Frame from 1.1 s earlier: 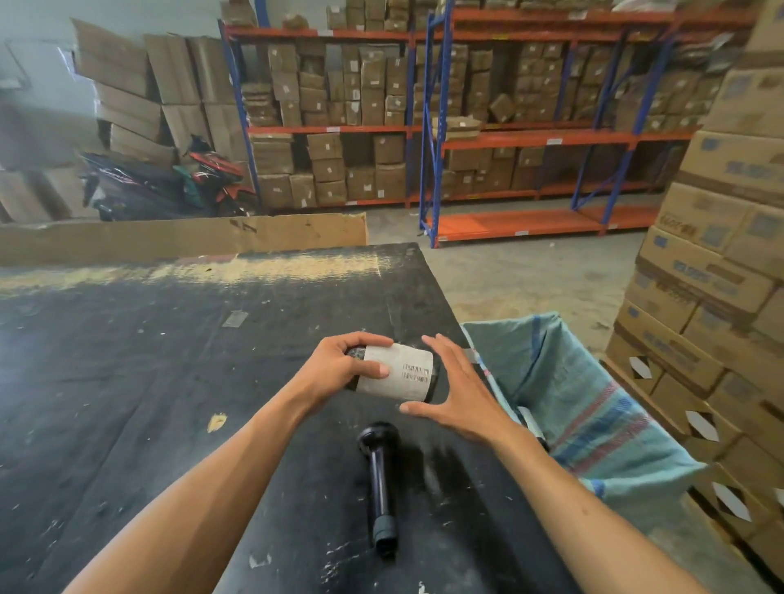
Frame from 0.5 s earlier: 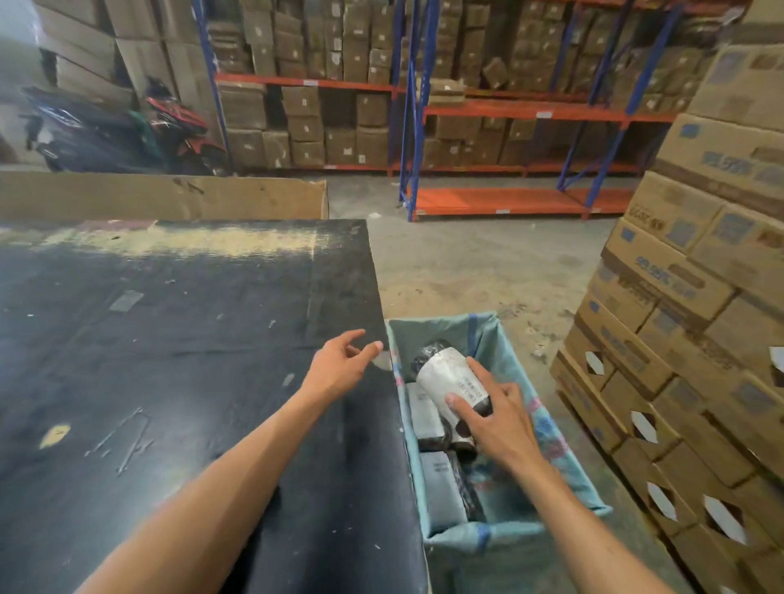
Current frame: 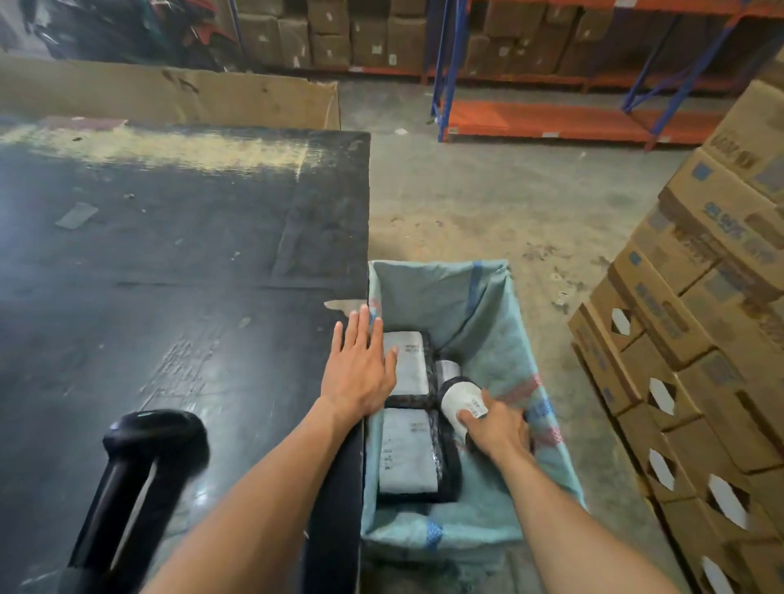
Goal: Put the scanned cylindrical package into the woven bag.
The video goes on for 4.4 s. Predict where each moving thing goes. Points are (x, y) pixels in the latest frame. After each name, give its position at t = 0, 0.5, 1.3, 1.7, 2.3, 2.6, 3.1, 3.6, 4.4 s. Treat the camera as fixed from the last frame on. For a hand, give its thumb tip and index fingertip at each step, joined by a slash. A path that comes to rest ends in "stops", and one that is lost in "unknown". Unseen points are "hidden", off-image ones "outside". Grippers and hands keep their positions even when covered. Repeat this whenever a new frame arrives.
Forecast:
black cylindrical package with white label: (464, 405) (458, 435) (451, 438) (452, 432) (438, 478) hidden hidden hidden hidden
black handheld barcode scanner: (125, 490) (125, 490) (125, 490) (125, 490) (125, 490) (125, 490) (135, 490) (167, 455) (309, 367)
left hand: (392, 347)/(376, 313) (392, 346)/(376, 311) (390, 345)/(370, 310) (390, 346)/(371, 311) (352, 386)/(336, 366) (193, 378)/(179, 352) (101, 464)/(81, 416) stops
right hand: (458, 411)/(478, 392) (455, 428)/(474, 434) (455, 428)/(465, 416) (453, 408)/(460, 415) (419, 401)/(437, 394) (245, 415)/(282, 393) (68, 464)/(163, 402) (128, 428)/(185, 394) (295, 342)/(330, 322)

